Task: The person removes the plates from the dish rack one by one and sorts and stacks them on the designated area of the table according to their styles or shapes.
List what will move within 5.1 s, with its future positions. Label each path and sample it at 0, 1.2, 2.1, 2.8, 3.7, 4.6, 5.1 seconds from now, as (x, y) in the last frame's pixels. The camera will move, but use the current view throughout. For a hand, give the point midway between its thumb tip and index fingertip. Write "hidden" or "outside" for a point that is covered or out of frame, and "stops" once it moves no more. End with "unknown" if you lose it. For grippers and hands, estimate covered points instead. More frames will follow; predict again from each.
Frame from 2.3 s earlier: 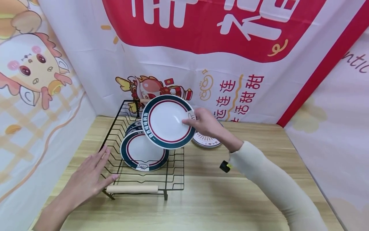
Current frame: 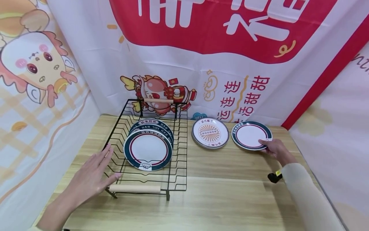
right hand: (257, 141) (260, 148) (260, 144) (216, 134) (164, 137) (153, 142) (154, 142)

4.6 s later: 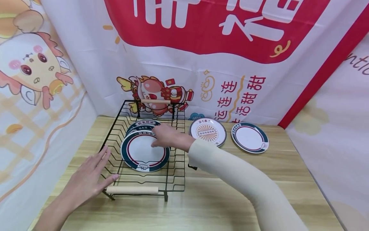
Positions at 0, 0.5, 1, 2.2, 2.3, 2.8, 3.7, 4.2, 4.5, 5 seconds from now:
white plate with teal rim and red ring: (145, 151) (145, 151) (145, 150) (147, 137) (148, 134) (163, 118) (223, 113) (251, 125) (256, 132) (257, 136)
right hand: (150, 142) (151, 142) (152, 144) (158, 133) (160, 132) (175, 119) (230, 116) (257, 128) (262, 133) (265, 140)

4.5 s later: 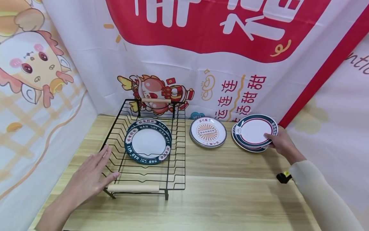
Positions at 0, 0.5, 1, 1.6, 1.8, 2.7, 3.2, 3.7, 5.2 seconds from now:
white plate with teal rim and red ring: (256, 131) (258, 136) (258, 138) (255, 138) (253, 138) (250, 136) stops
right hand: (262, 132) (265, 139) (266, 145) (264, 148) (261, 148) (249, 129) (195, 119) (162, 127) (150, 132)

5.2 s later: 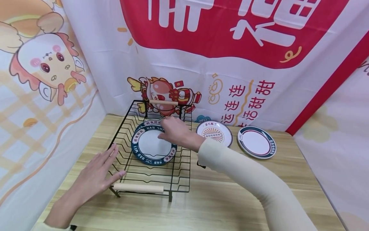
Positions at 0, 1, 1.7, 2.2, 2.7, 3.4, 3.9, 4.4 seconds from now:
white plate with teal lettered rim: (154, 145) (154, 144) (158, 132) (176, 122) (201, 124) (227, 153) (224, 172) (220, 176)
right hand: (156, 133) (158, 135) (167, 127) (186, 120) (212, 123) (237, 152) (233, 170) (229, 174)

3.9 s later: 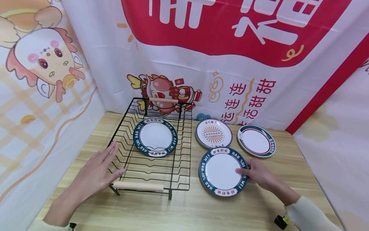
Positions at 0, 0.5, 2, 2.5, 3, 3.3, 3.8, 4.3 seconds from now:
white plate with teal lettered rim: (224, 171) (220, 175) (217, 176) stops
right hand: (233, 169) (229, 173) (228, 175) (229, 168) (218, 146) (200, 138) (175, 129) (162, 129)

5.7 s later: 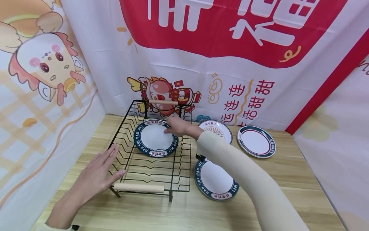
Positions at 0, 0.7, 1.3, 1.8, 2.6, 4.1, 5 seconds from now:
white plate with teal lettered rim: (156, 138) (164, 121) (189, 117) (212, 127) (237, 160) (226, 174) (218, 176)
right hand: (163, 132) (174, 118) (198, 115) (222, 128) (246, 160) (235, 176) (228, 178)

